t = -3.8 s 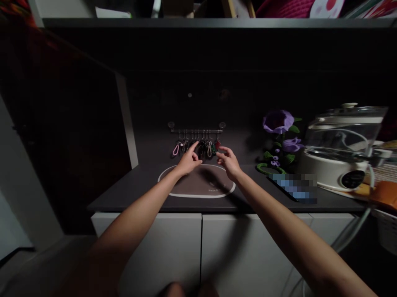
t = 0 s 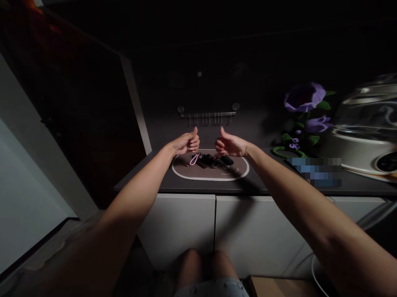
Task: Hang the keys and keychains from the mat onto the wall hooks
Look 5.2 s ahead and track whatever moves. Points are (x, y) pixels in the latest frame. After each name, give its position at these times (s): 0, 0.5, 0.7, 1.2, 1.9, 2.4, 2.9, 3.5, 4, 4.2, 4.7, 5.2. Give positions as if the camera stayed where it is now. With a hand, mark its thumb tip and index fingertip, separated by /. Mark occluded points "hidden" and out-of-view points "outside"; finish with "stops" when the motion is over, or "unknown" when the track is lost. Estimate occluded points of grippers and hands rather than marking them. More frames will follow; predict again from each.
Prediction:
keys with pink loop strap: (195, 159) (195, 159) (195, 159) (195, 159) (193, 160) (193, 158) (194, 156) (193, 156) (193, 153) (193, 153) (189, 148) (184, 131)
left hand: (197, 130)/(193, 142) (190, 141)/(188, 158) (190, 135)/(188, 151) (196, 143)/(196, 144) (199, 154)/(201, 150) (195, 150)/(200, 148) (197, 149)/(199, 149) (198, 147)/(197, 147) (195, 143)/(194, 144) (195, 143)/(194, 144) (188, 138)/(189, 139) (177, 138)/(180, 140)
right hand: (219, 130)/(222, 146) (228, 141)/(230, 159) (225, 134)/(227, 152) (202, 139)/(202, 142) (202, 154)/(202, 155) (202, 151)/(201, 150) (200, 145)/(200, 146) (198, 141)/(200, 144) (197, 144)/(199, 144) (197, 144)/(199, 144) (195, 136)/(198, 138) (192, 122)/(191, 124)

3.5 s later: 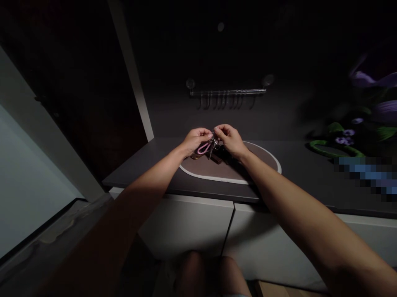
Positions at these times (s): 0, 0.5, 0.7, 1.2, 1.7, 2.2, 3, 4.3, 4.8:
keys with pink loop strap: (207, 147) (206, 144) (206, 143) (201, 136) (194, 113) (195, 115) (199, 117) stops
left hand: (213, 135)/(212, 136) (208, 129)/(207, 131) (208, 130)/(207, 131) (200, 122)/(201, 124) (184, 123)/(189, 125) (185, 124)/(189, 126) (189, 126)/(192, 128) (200, 142)/(201, 144) (201, 135)/(203, 137)
right hand: (214, 128)/(215, 131) (212, 131)/(213, 131) (213, 131)/(214, 132) (210, 120)/(213, 123) (205, 102)/(204, 104) (206, 105)/(204, 106) (202, 115)/(204, 120) (209, 145)/(207, 144) (208, 141)/(207, 140)

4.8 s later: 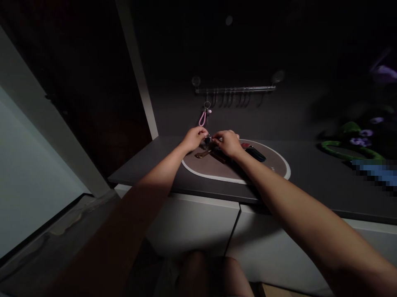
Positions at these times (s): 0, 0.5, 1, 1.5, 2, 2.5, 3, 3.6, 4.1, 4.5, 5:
black-headed key on ring: (208, 141) (208, 136) (210, 135) (218, 126) (213, 108) stops
left hand: (206, 134)/(208, 136) (209, 128)/(209, 129) (211, 127)/(210, 127) (204, 129)/(205, 130) (202, 129)/(204, 131) (202, 129)/(203, 131) (202, 129)/(203, 131) (207, 132)/(208, 133) (213, 140)/(217, 139) (217, 141)/(214, 144) (214, 140)/(213, 142)
right hand: (213, 140)/(212, 139) (212, 133)/(210, 134) (212, 130)/(212, 132) (220, 120)/(222, 123) (217, 101)/(216, 101) (215, 104)/(213, 104) (216, 106)/(215, 108) (219, 122)/(219, 123) (227, 140)/(224, 139) stops

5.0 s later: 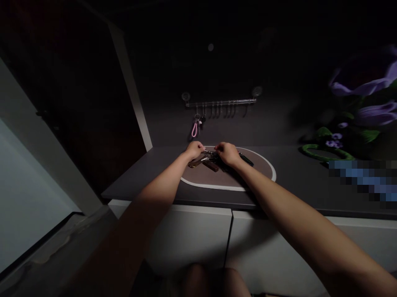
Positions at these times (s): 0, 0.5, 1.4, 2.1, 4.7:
small dark key on ring: (205, 153) (205, 149) (209, 144) (211, 139) (205, 123)
left hand: (205, 148)/(205, 150) (204, 141)/(204, 143) (213, 136)/(210, 138) (206, 133)/(206, 134) (205, 143)/(207, 141)
right hand: (218, 150)/(214, 149) (217, 150)/(213, 149) (211, 140)/(212, 142) (212, 133)/(214, 135) (212, 117)/(212, 119)

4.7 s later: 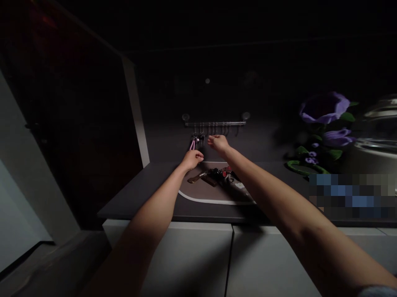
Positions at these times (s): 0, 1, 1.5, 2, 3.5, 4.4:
keys with tan leather strap: (195, 178) (195, 178) (195, 177) (200, 169) (212, 164) (210, 161)
left hand: (203, 159)/(204, 157) (200, 175)/(203, 176) (200, 171)/(202, 173) (199, 153)/(201, 155) (197, 147)/(197, 149) (206, 151)/(206, 151)
right hand: (209, 136)/(208, 138) (212, 157)/(210, 158) (214, 157)/(211, 158) (212, 157)/(210, 157) (212, 154)/(211, 154) (213, 153)/(211, 153)

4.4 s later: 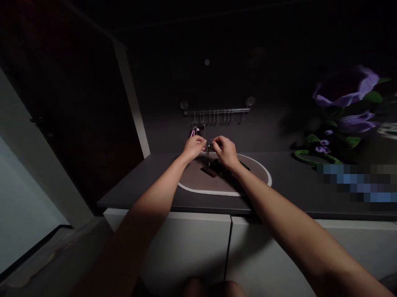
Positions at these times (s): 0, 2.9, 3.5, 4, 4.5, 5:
keys with tan leather strap: (210, 151) (209, 130) (210, 132) (212, 134) stops
left hand: (206, 141)/(206, 141) (197, 139)/(198, 142) (205, 151)/(206, 150) (210, 160)/(212, 159) (210, 164)/(207, 166) (205, 163)/(202, 165)
right hand: (213, 142)/(211, 143) (211, 124)/(211, 125) (212, 131)/(211, 128) (215, 136)/(216, 132) (216, 144)/(215, 141) (217, 148)/(215, 146)

